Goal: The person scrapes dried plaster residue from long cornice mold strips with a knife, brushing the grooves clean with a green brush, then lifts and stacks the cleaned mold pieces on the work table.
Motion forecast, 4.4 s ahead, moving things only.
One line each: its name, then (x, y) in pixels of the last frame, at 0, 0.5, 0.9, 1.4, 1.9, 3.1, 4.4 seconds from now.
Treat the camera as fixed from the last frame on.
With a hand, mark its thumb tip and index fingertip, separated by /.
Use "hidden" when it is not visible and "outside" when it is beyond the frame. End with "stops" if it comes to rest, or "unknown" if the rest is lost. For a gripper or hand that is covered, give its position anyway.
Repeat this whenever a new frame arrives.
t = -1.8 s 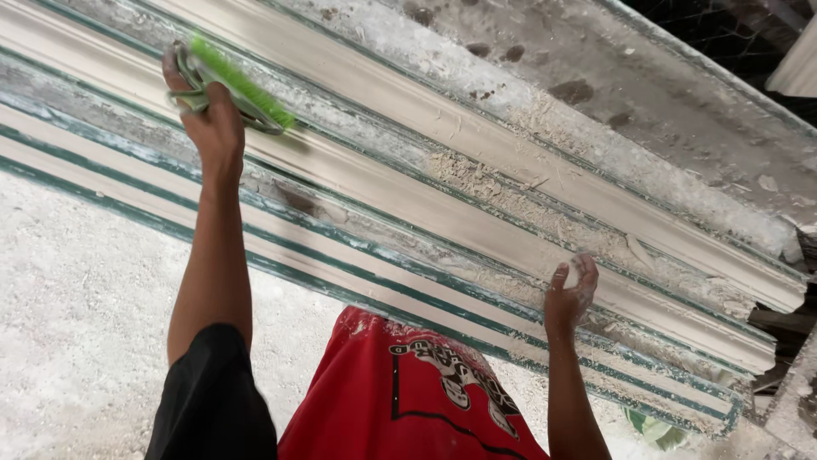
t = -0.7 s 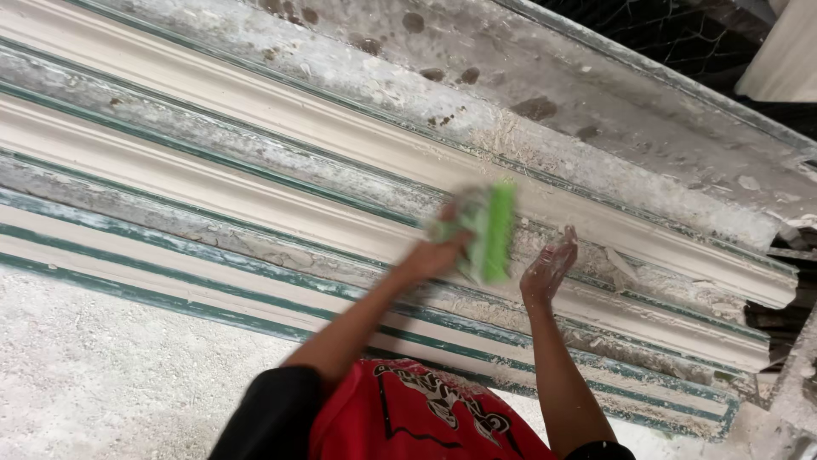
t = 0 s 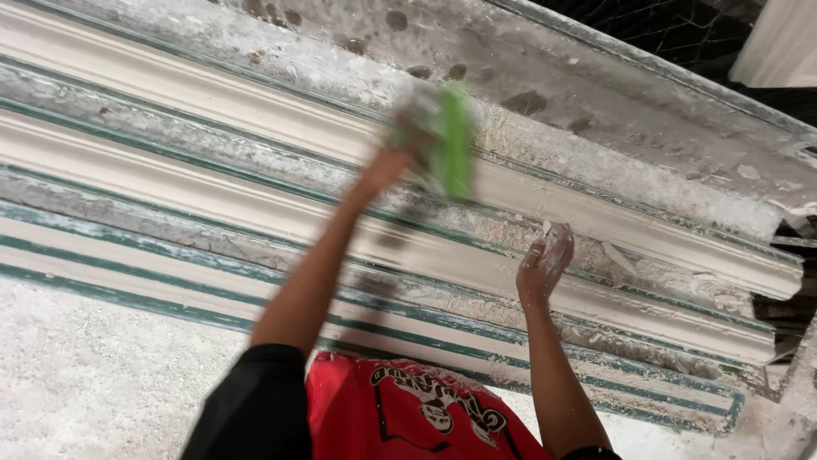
green hand brush: (442, 141) (490, 172) (291, 48) (535, 163) (607, 162) (510, 174) (504, 238)
left hand: (409, 145)/(405, 93) (493, 153)/(467, 114) (306, 40)/(287, 17) (529, 153)/(532, 107) (624, 157)/(608, 108) (533, 144)/(513, 125) (507, 219)/(500, 194)
right hand: (540, 240)/(559, 224) (540, 235)/(559, 219) (580, 247)/(600, 233) (575, 250)/(594, 235) (557, 246)/(581, 228) (649, 274)/(674, 257) (641, 281)/(653, 260)

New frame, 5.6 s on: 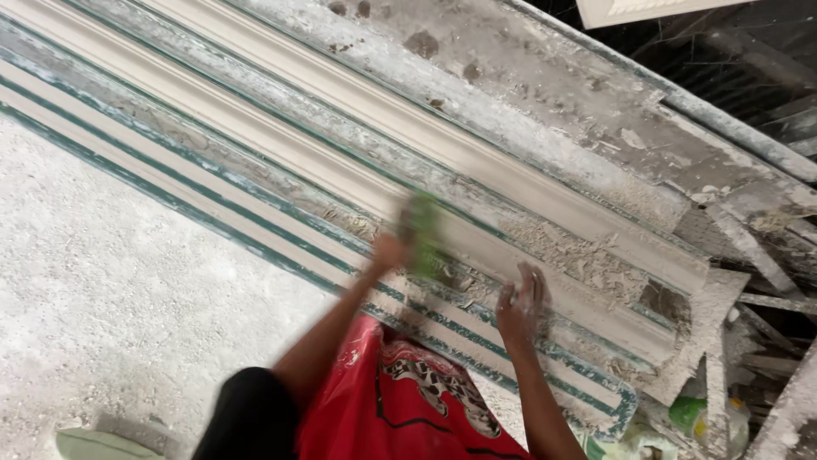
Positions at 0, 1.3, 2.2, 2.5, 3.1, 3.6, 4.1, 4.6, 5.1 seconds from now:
green hand brush: (420, 234) (459, 309) (291, 233) (535, 371) (589, 402) (441, 299) (522, 330) (593, 382) (478, 294)
left hand: (415, 219)/(413, 190) (452, 289)/(456, 254) (321, 256)/(314, 222) (522, 393)/(531, 351) (586, 429)/(590, 383) (465, 287)/(457, 262) (492, 314)/(514, 287) (586, 351)/(591, 330) (470, 299)/(453, 267)
right hand: (508, 280)/(525, 263) (500, 338)/(519, 325) (545, 418)/(536, 404) (563, 415)/(537, 390) (624, 402)/(586, 391) (629, 381)/(615, 375) (634, 361)/(622, 350) (640, 363)/(626, 353) (648, 368)/(631, 356)

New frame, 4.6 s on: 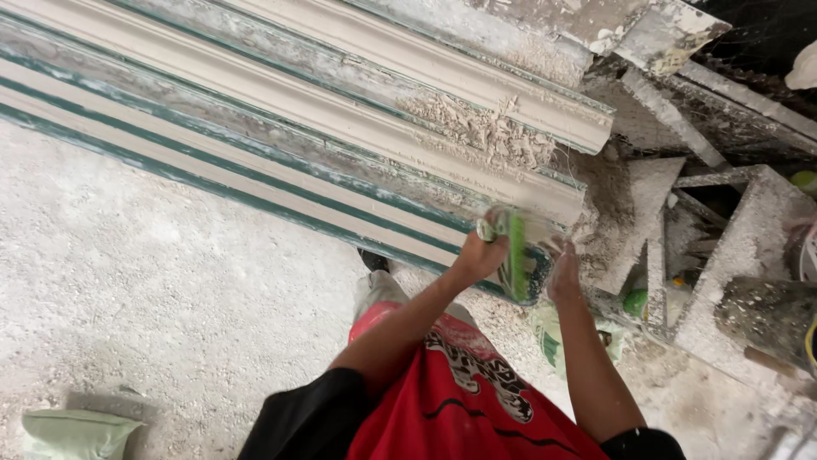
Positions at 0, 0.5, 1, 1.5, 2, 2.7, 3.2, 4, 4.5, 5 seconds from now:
green hand brush: (511, 253) (381, 177) (345, 151) (523, 257) (550, 289) (535, 257) (555, 265) (438, 118) (531, 215) (482, 162)
left hand: (501, 224)/(505, 204) (373, 183)/(352, 153) (334, 164)/(309, 130) (523, 252)/(522, 214) (547, 285)/(552, 260) (521, 263)/(528, 226) (555, 269)/(566, 227) (426, 130)/(420, 86) (518, 183)/(523, 168) (482, 145)/(472, 142)
right hand: (566, 239)/(556, 236) (574, 243)/(561, 239) (578, 245)/(567, 241) (584, 251)/(557, 245) (561, 249)/(530, 253) (575, 243)/(539, 239) (591, 224)/(573, 223) (604, 191)/(598, 196) (591, 185)/(587, 188) (587, 186)/(577, 186)

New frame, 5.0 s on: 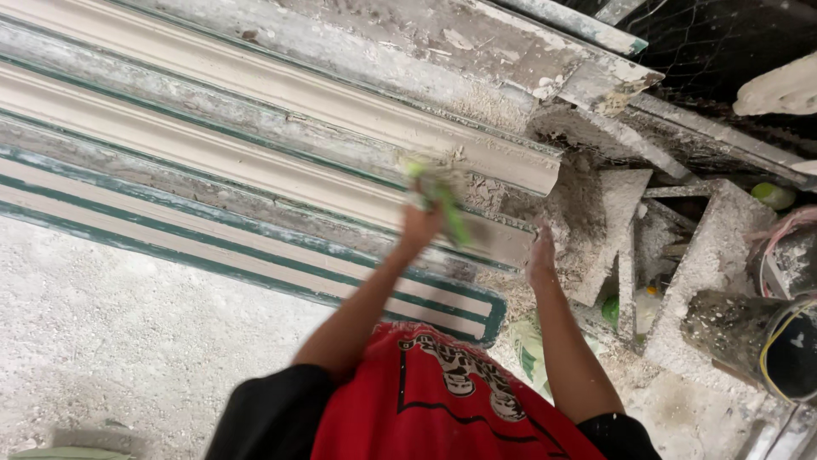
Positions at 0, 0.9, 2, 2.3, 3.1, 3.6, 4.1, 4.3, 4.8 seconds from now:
green hand brush: (438, 202) (479, 206) (518, 166) (409, 65) (384, 94) (456, 108) (597, 222) (485, 138) (547, 215)
left hand: (436, 187)/(428, 181) (469, 203)/(468, 162) (508, 135)/(507, 110) (420, 70)/(398, 27) (398, 86)/(373, 60) (438, 105)/(432, 69) (599, 184)/(596, 158) (481, 125)/(472, 88) (537, 215)/(537, 170)

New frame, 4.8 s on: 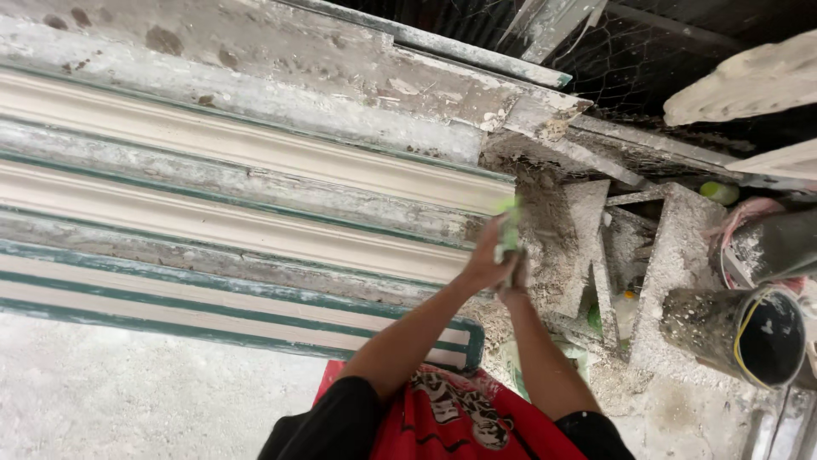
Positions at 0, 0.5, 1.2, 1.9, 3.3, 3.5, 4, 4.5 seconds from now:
green hand brush: (509, 238) (313, 227) (294, 274) (398, 281) (489, 206) (384, 232) (395, 256) (395, 238)
left hand: (501, 239)/(495, 197) (323, 230)/(287, 214) (314, 277)/(284, 258) (410, 289)/(378, 265) (487, 207)/(476, 179) (368, 228)/(365, 210) (380, 254)/(380, 238) (383, 236)/(383, 221)
right hand: (504, 248)/(510, 243) (531, 269)/(519, 267) (520, 292)/(506, 293) (513, 299)/(504, 306) (532, 281)/(523, 282) (530, 232)/(527, 228) (472, 161)/(485, 139) (479, 161)/(486, 149)

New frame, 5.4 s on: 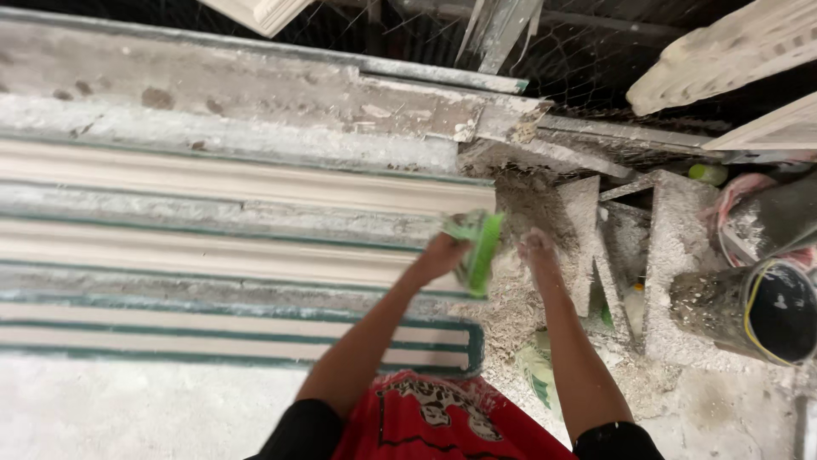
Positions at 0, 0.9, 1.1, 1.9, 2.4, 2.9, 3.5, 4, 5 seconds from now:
green hand brush: (476, 250) (413, 369) (426, 379) outside outside outside outside outside outside
left hand: (475, 243)/(476, 224) (400, 371)/(405, 369) (407, 387)/(412, 388) outside outside outside outside outside outside
right hand: (530, 231)/(527, 230) (470, 316)/(467, 321) (460, 329)/(439, 332) (190, 424)/(169, 442) (53, 447)/(73, 429) outside outside outside outside

